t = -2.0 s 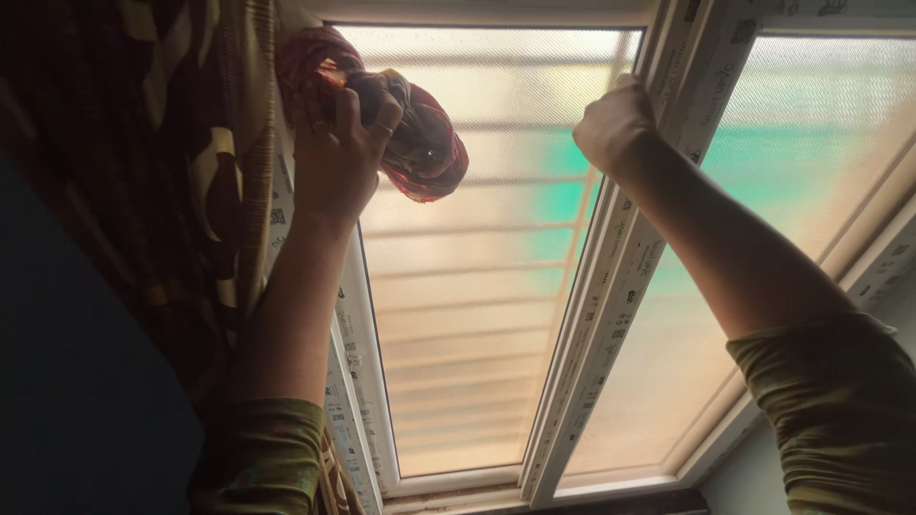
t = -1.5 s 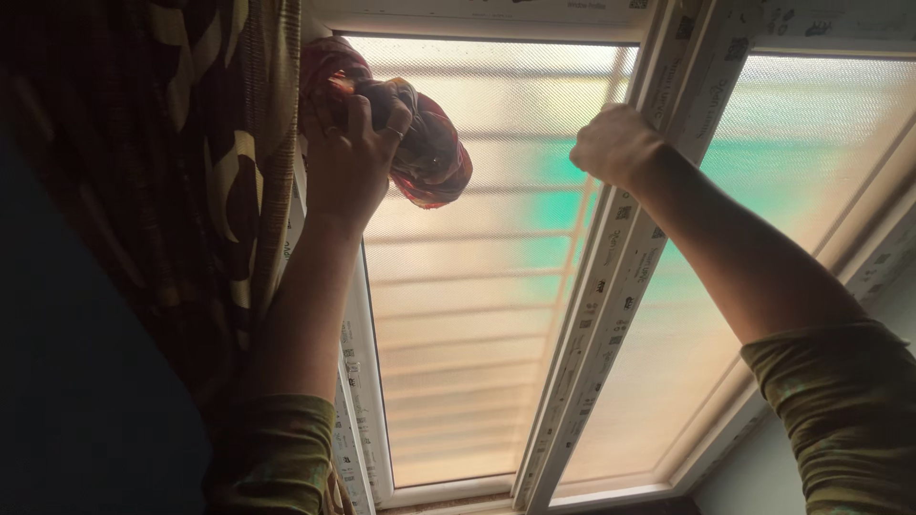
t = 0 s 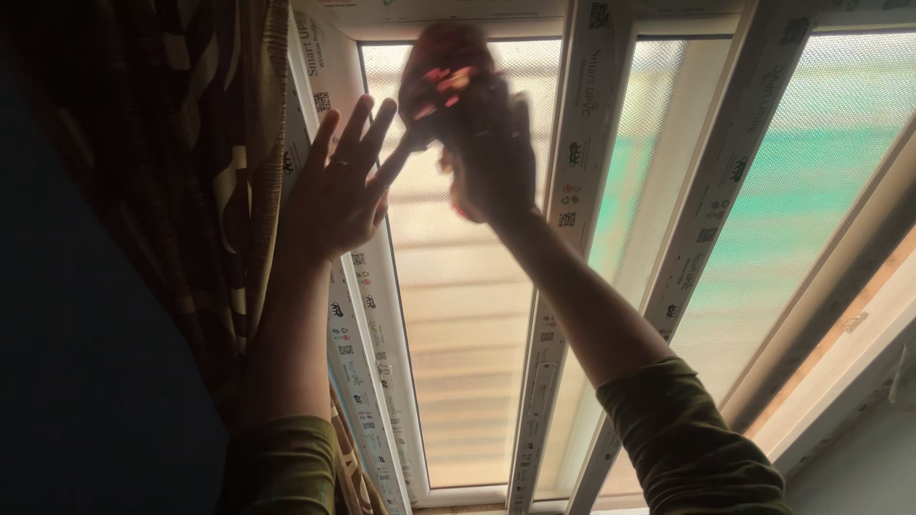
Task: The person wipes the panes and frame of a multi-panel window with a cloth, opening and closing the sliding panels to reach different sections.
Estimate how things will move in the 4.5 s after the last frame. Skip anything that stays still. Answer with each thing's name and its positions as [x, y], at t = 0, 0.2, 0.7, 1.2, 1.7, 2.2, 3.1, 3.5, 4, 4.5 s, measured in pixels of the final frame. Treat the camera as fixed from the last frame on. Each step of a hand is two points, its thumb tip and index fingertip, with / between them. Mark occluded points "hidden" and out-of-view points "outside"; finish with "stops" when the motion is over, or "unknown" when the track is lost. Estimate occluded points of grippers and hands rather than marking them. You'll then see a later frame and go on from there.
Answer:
red patterned cloth: [451, 97] [489, 76] [492, 110] [460, 98] [426, 107] [436, 186] [449, 105] [435, 163] [417, 94] [389, 124]
left hand: [379, 184]/[408, 132] [384, 183]/[397, 143] [386, 182]/[386, 152] [377, 178]/[387, 121] [353, 171]/[358, 102] [359, 169]/[353, 106] [324, 165]/[334, 93] [337, 155]/[341, 102] [376, 166]/[329, 97] [380, 178]/[316, 99]
right hand: [444, 134]/[425, 114] [479, 123]/[451, 80] [450, 156]/[462, 102] [420, 125]/[424, 76] [371, 114]/[361, 90] [398, 198]/[376, 184] [411, 116]/[397, 88] [381, 175]/[354, 153] [371, 100]/[354, 69] [328, 149]/[309, 116]

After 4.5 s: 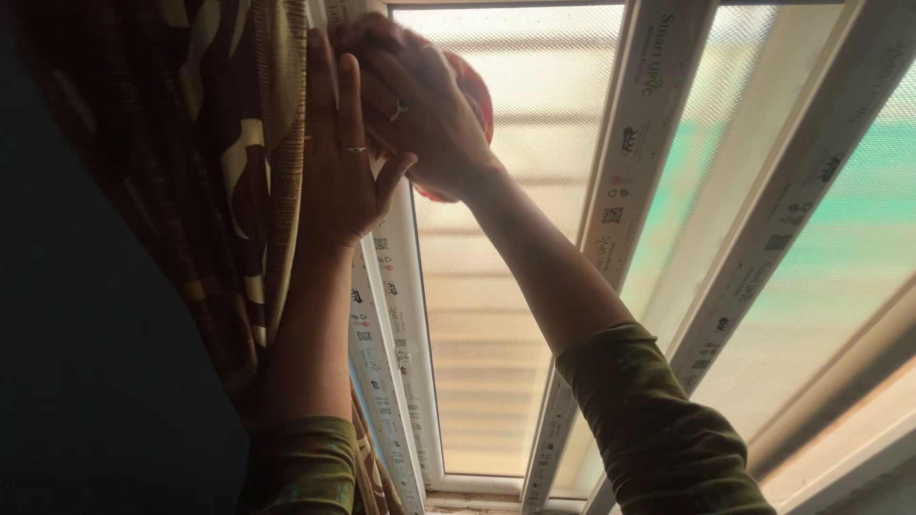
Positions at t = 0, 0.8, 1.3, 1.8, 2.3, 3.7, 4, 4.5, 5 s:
red patterned cloth: [422, 100] [450, 156] [542, 77] [524, 80] [543, 59] [542, 63] [545, 70] [527, 145] [487, 191]
left hand: [409, 162]/[342, 69] [411, 155]/[352, 58] [413, 151]/[360, 63] [434, 170]/[411, 83] [561, 201]/[514, 87] [577, 120]/[575, 52] [558, 106]/[570, 58] [536, 171]/[563, 125] [491, 210]/[520, 178]
right hand: [355, 126]/[336, 88] [376, 181]/[375, 163] [517, 93]/[516, 37] [514, 151]/[494, 46] [498, 103]/[513, 24] [561, 143]/[570, 86] [578, 153]/[567, 99] [568, 152]/[562, 110] [578, 166]/[558, 121]

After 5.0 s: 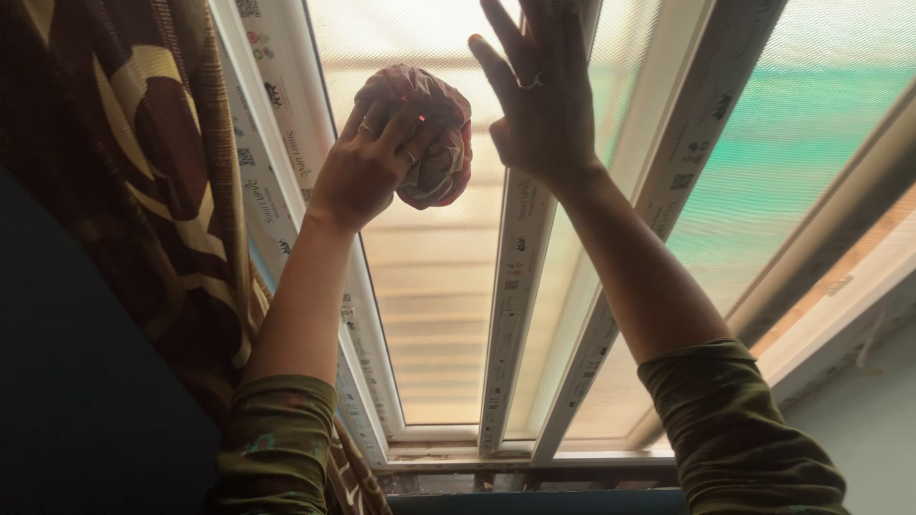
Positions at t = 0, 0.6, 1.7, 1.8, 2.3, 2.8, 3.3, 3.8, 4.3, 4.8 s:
red patterned cloth: [418, 132] [377, 72] [383, 84] [377, 59] [353, 25] [357, 24] [346, 24] [349, 29] [350, 35] [363, 35]
mesh screen sliding panel: [780, 229] [780, 229] [780, 229] [780, 229] [780, 229] [780, 229] [780, 229] [780, 229] [803, 220] [746, 224]
left hand: [424, 152]/[451, 116] [343, 79]/[391, 43] [406, 111]/[404, 58] [384, 99]/[396, 41] [399, 67]/outside [406, 65]/outside [386, 71]/[352, 7] [379, 80]/[356, 32] [376, 91]/[357, 38] [373, 105]/[360, 35]
right hand: [509, 102]/[482, 47] [520, 93]/[487, 56] [517, 95]/[500, 66] [513, 93]/[499, 66] [515, 115]/[507, 75] [510, 108]/[493, 49] outside [876, 141]/outside [912, 189]/outside [857, 181]/outside

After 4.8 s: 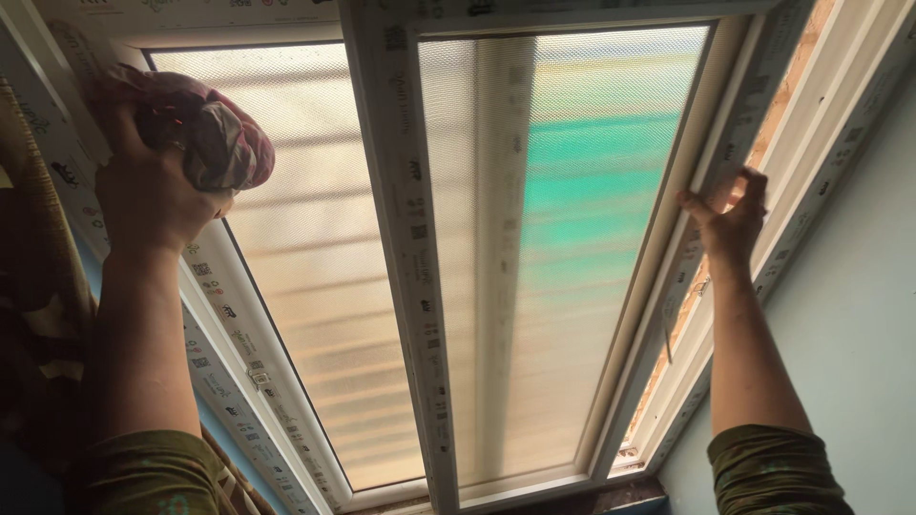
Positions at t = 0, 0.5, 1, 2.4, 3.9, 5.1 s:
red patterned cloth: [197, 129] [205, 130] [330, 89] [337, 165] [225, 106] [155, 43]
mesh screen sliding panel: [558, 250] [552, 249] [558, 247] [524, 245] stops
left hand: [222, 187]/[192, 130] [240, 182]/[209, 123] [381, 144]/[366, 52] [363, 223]/[370, 177] [207, 118]/[181, 77] [92, 97]/[62, 58]
right hand: [679, 194]/[746, 165] [658, 200]/[712, 170] [666, 201]/[719, 171] [329, 255]/[272, 206] [191, 177]/[171, 65] [107, 61]/[69, 8]

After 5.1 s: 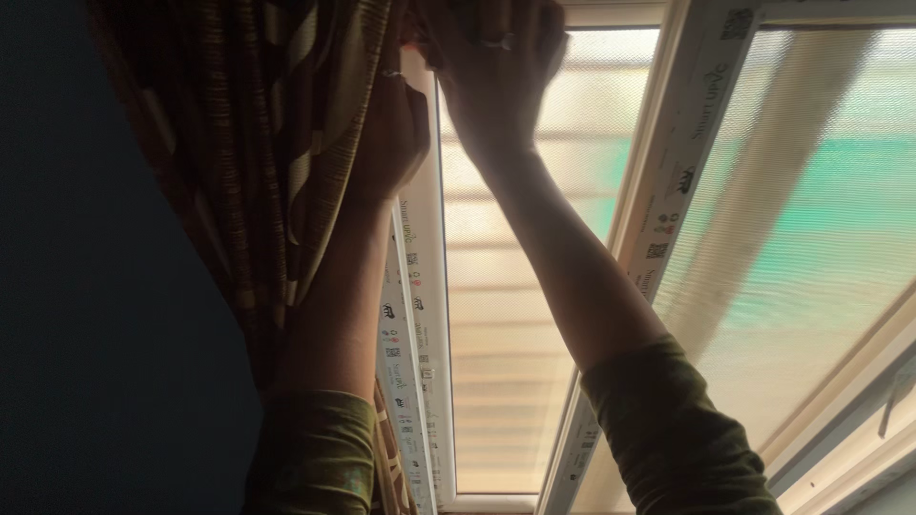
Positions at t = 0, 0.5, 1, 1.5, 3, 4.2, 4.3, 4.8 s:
red patterned cloth: [479, 29] [465, 69] [441, 108] [452, 165] [456, 171] [457, 198] [460, 216] [497, 172]
left hand: [404, 71]/[402, 34] [394, 59]/[391, 0] [382, 73]/[381, 17] [386, 68]/[384, 18] [409, 80]/[363, 16] [382, 89]/[387, 46] [385, 87]/[392, 45] [390, 84]/[392, 44]
right hand: [427, 41]/outside [403, 89]/[395, 57] [390, 152]/[390, 90] [408, 198]/[399, 172] [412, 209]/[409, 194] [417, 237]/[394, 212] [426, 262]/[396, 241] [448, 196]/[442, 190]

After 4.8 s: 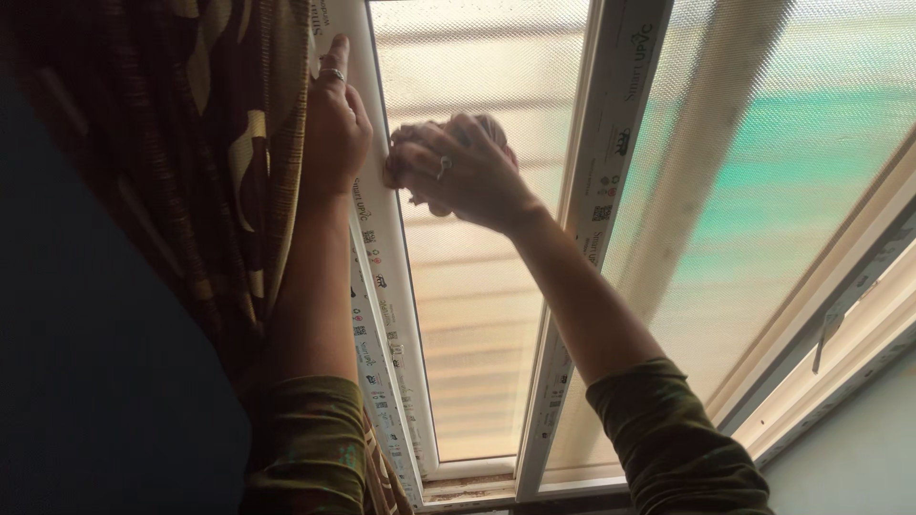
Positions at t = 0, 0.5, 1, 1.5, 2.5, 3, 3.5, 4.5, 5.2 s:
red patterned cloth: [451, 157] [443, 91] [452, 193] [464, 192] [485, 131] [483, 191] [490, 77] [500, 86] [520, 124]
left hand: [338, 78]/[336, 38] [338, 85]/[335, 45] [334, 81]/[334, 43] [332, 76]/[333, 42] [337, 77]/[342, 45] [337, 79]/[343, 47] [337, 76]/[339, 44] [331, 78]/[336, 50] [336, 82]/[342, 55]
right hand: [407, 184]/[399, 179] [405, 107]/[380, 81] [413, 225]/[398, 204] [451, 212]/[416, 222] [455, 167]/[423, 133] [477, 221]/[422, 208] [473, 125]/[445, 71] [504, 137]/[496, 57] [485, 122]/[556, 93]

